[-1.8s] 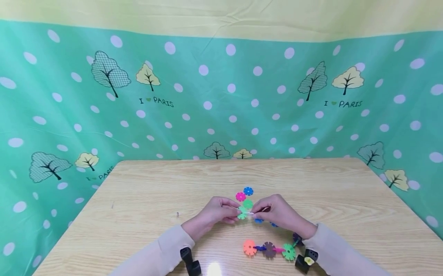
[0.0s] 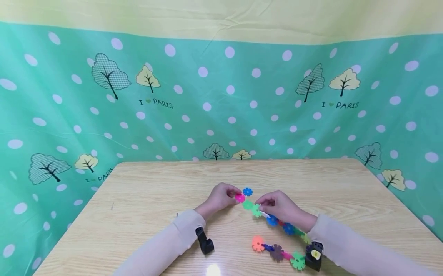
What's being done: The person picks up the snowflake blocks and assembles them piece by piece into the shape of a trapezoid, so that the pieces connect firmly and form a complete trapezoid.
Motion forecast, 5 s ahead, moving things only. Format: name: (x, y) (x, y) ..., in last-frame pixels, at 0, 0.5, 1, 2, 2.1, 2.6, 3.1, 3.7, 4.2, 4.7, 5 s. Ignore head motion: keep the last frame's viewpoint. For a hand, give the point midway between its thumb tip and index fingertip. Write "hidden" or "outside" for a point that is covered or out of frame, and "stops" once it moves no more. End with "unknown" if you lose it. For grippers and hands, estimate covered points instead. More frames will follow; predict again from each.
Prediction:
multicolored snowflake block chain: (289, 228) (287, 239) (271, 252) (244, 249) (242, 248) (243, 249) (241, 250) (241, 250) (239, 250) stops
pink snowflake block: (239, 198) (235, 201) (236, 208) (241, 212) (241, 212) (243, 213) (244, 214) (245, 215) (245, 215) (246, 217) (246, 218)
left hand: (238, 200) (235, 203) (232, 211) (236, 217) (236, 217) (238, 218) (240, 219) (240, 220) (241, 221) (244, 222) (240, 215)
right hand: (256, 208) (259, 211) (256, 215) (252, 212) (252, 213) (250, 210) (251, 212) (253, 214) (251, 215) stops

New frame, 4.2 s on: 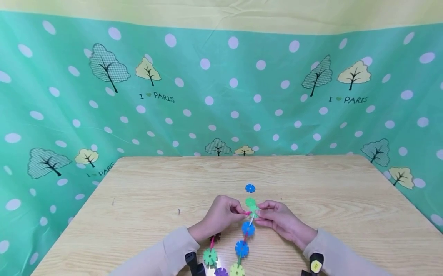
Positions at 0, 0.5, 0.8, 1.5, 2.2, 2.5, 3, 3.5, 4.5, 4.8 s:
green snowflake block: (251, 202) (251, 202) (251, 202) (251, 202) (246, 203) (236, 203) (227, 199) (235, 211) (242, 217) (244, 216)
left hand: (244, 219) (247, 220) (243, 214) (247, 202) (246, 205) (235, 207) (226, 201) (233, 211) (241, 216) (242, 215)

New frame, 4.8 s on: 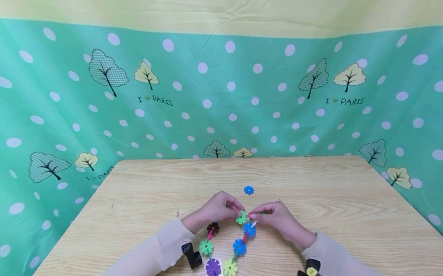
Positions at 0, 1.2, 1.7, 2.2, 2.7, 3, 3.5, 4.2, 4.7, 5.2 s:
blue snowflake block: (248, 190) (248, 190) (248, 190) (248, 190) (249, 190) (249, 189) (241, 194) (235, 211) (239, 212) (240, 211)
left hand: (240, 216) (242, 213) (235, 194) (242, 190) (248, 190) (248, 191) (239, 197) (233, 214) (236, 215) (237, 214)

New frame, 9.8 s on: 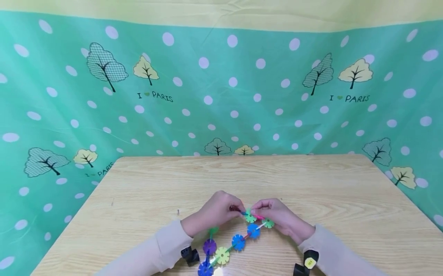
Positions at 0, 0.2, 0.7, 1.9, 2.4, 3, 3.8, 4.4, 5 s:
multicolored snowflake block chain: (238, 242) (239, 242) (244, 238) (248, 239) (249, 242) (248, 242) (247, 242) (245, 235) (252, 203)
green snowflake block: (250, 216) (250, 217) (255, 208) (258, 207) hidden hidden hidden hidden hidden
blue snowflake block: (244, 213) (244, 214) (246, 211) (248, 207) (249, 209) (248, 211) (248, 209) (251, 203) (269, 183)
left hand: (242, 216) (241, 213) (236, 204) (240, 209) (237, 206) (238, 208) (237, 206) (235, 196) (228, 194)
right hand: (248, 213) (249, 214) (248, 212) (249, 210) (248, 214) (248, 215) (248, 212) (251, 207) (270, 186)

